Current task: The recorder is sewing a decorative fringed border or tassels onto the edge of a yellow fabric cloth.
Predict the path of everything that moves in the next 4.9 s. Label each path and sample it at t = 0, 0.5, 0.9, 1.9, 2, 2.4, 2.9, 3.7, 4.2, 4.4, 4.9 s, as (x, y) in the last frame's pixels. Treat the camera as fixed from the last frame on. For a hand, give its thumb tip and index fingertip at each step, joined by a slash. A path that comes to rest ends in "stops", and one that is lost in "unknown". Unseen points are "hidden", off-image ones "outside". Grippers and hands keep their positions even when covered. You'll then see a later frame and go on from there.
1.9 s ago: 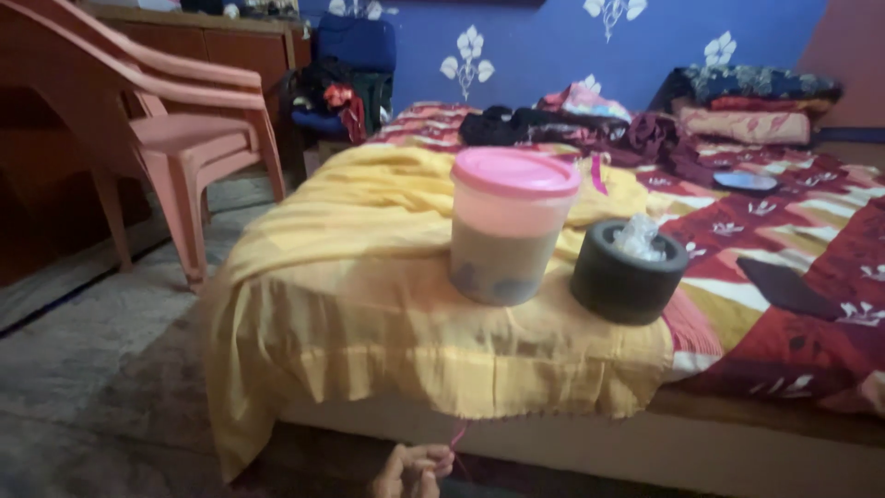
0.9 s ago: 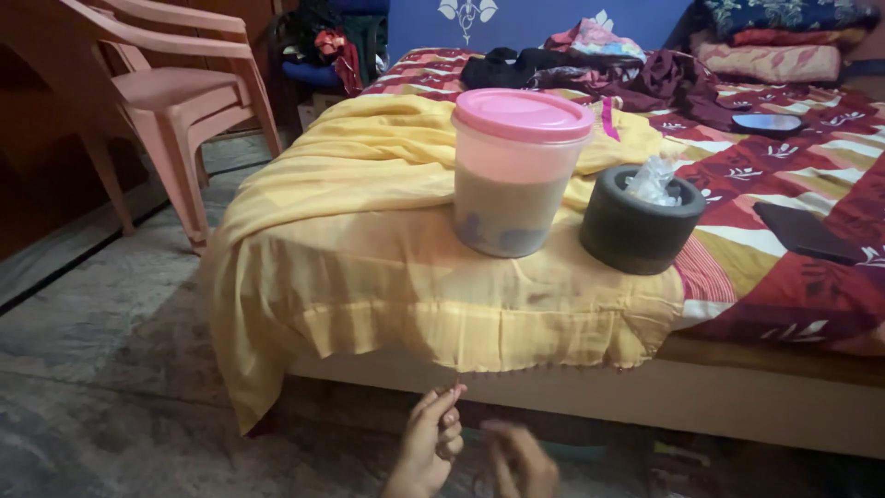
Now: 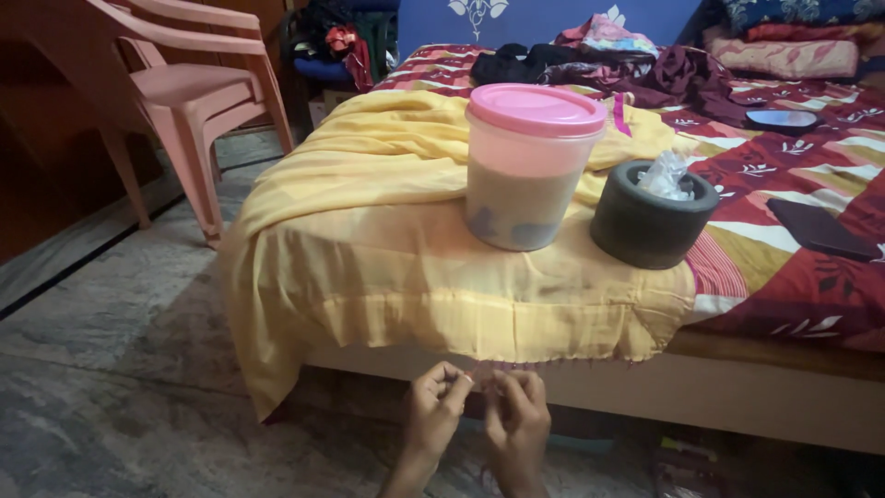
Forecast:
pink thread: (478, 376) (480, 359) (492, 360) (464, 382) (463, 382) (455, 378) (477, 378) (491, 363) (487, 362) (487, 359) (470, 380)
left hand: (467, 375)/(468, 386) (474, 348)/(473, 361) (485, 365)/(487, 360) (454, 388)/(448, 396) (452, 387)/(445, 396) (446, 382)/(442, 393) (466, 380)/(463, 379) (485, 370)/(490, 362) (476, 366)/(475, 361) (480, 364)/(479, 358) (450, 388)/(448, 387)
right hand: (491, 389)/(491, 376) (485, 392)/(478, 372) (498, 360)/(496, 370) (483, 387)/(477, 383) (484, 389)/(476, 385) (488, 383)/(478, 384) (487, 384)/(484, 382) (490, 383)/(495, 370) (502, 374)/(502, 364) (492, 374)/(495, 360) (484, 385)/(482, 380)

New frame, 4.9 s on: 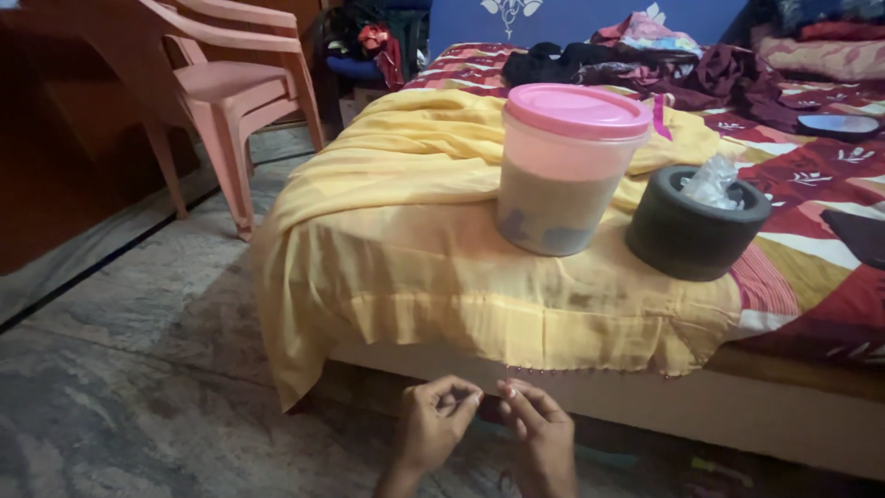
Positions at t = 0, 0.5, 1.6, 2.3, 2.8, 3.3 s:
pink thread: (496, 387) (478, 378) (506, 364) (521, 371) (510, 370) (486, 386)
left hand: (476, 394)/(474, 393) (457, 394)/(458, 394) (494, 369)/(498, 370) (512, 379)/(512, 374) (504, 374)/(504, 370) (471, 390)/(467, 391)
right hand: (511, 393)/(508, 388) (520, 388)/(513, 383) (524, 408)/(516, 385) (527, 377)/(521, 374) (520, 388)/(520, 375) (510, 394)/(506, 390)

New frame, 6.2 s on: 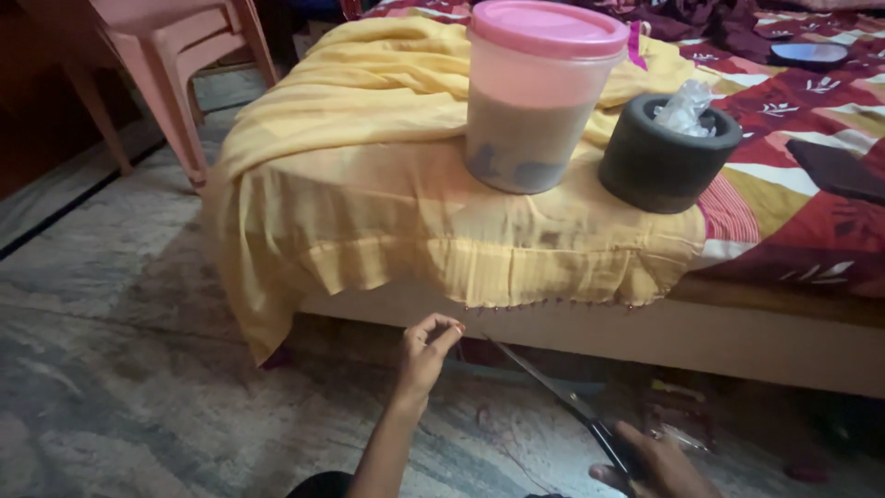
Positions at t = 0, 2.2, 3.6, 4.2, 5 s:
pink thread: (469, 321) outside (560, 495) outside (545, 474)
left hand: (459, 328)/(460, 332) (366, 413)/(362, 407) (337, 448)/(323, 438) (340, 453)/(333, 442) outside/(511, 478)
right hand: outside/(606, 478) outside (740, 484)/(737, 483) (665, 429)/(676, 428) outside/(529, 492)

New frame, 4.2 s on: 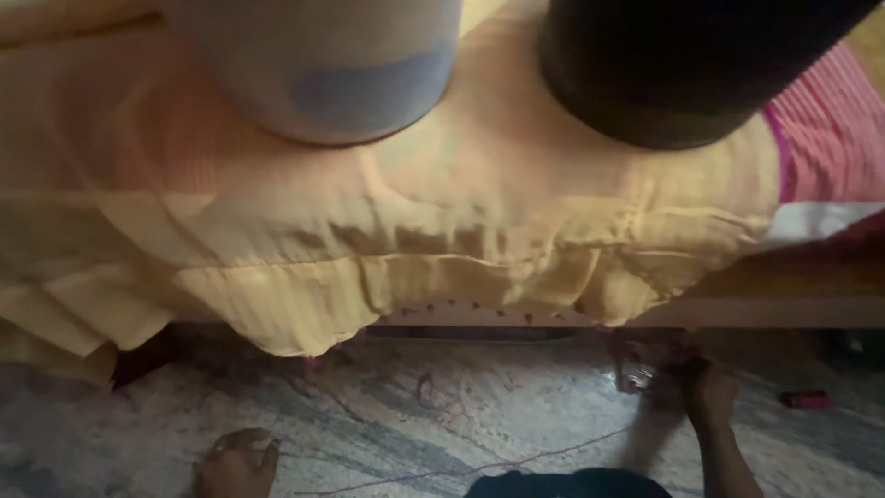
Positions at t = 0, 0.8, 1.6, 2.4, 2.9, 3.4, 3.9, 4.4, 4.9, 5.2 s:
pink thread: (498, 468) (512, 492) outside outside outside outside (396, 412) outside (281, 448) (287, 437)
left hand: (271, 450)/(262, 436) outside outside outside outside outside (315, 372)/(305, 387) (243, 427)/(245, 431) (235, 435)/(241, 451) (248, 424)/(256, 448)
right hand: (672, 365)/(686, 360) outside/(497, 493) outside outside outside outside (497, 404)/(492, 380) (328, 417)/(331, 392) (290, 443)/(289, 426) (292, 436)/(290, 425)

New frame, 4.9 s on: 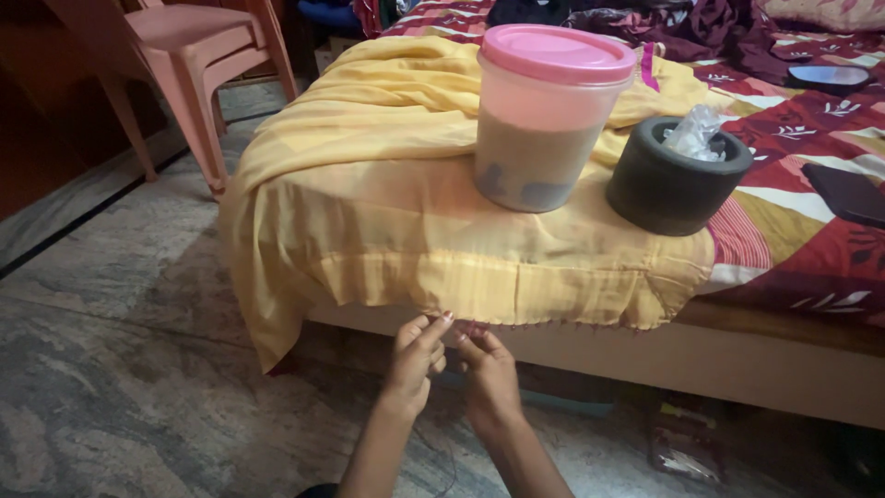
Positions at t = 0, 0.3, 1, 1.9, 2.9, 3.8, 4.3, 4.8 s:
pink thread: (458, 332) (461, 328) (451, 460) (452, 459) (462, 364) (517, 372) (529, 392) (505, 387)
left hand: (445, 315)/(444, 325) (447, 315)/(447, 329) (456, 316)/(457, 324) (455, 317)/(452, 326) (446, 356)/(456, 353) (458, 331)/(466, 327) (461, 331)/(464, 327) (455, 357)/(455, 347)
right hand: (458, 335)/(457, 328) (461, 330)/(460, 325) (467, 338)/(466, 330) (480, 366)/(486, 352) (477, 489)/(481, 486) unknown

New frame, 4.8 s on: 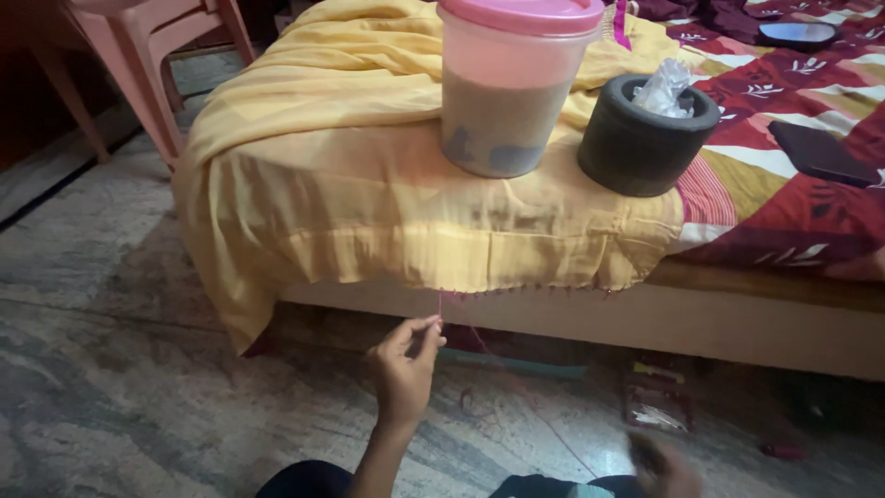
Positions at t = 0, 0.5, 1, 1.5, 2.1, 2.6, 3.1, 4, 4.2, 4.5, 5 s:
pink thread: (487, 353) (433, 329) (433, 326) (431, 332) (417, 333) (437, 331) (450, 322) (444, 313) stops
sewing needle: hidden (447, 368) (427, 376) hidden hidden hidden hidden hidden hidden hidden hidden
left hand: (436, 325)/(436, 315) (425, 382)/(417, 378) (424, 388)/(418, 382) (415, 380)/(416, 373) (391, 381)/(397, 374) (412, 403)/(411, 395) (434, 323)/(447, 318) (434, 321)/(441, 322) (438, 325)/(441, 332) (431, 312)/(434, 315) (443, 325)/(445, 332)

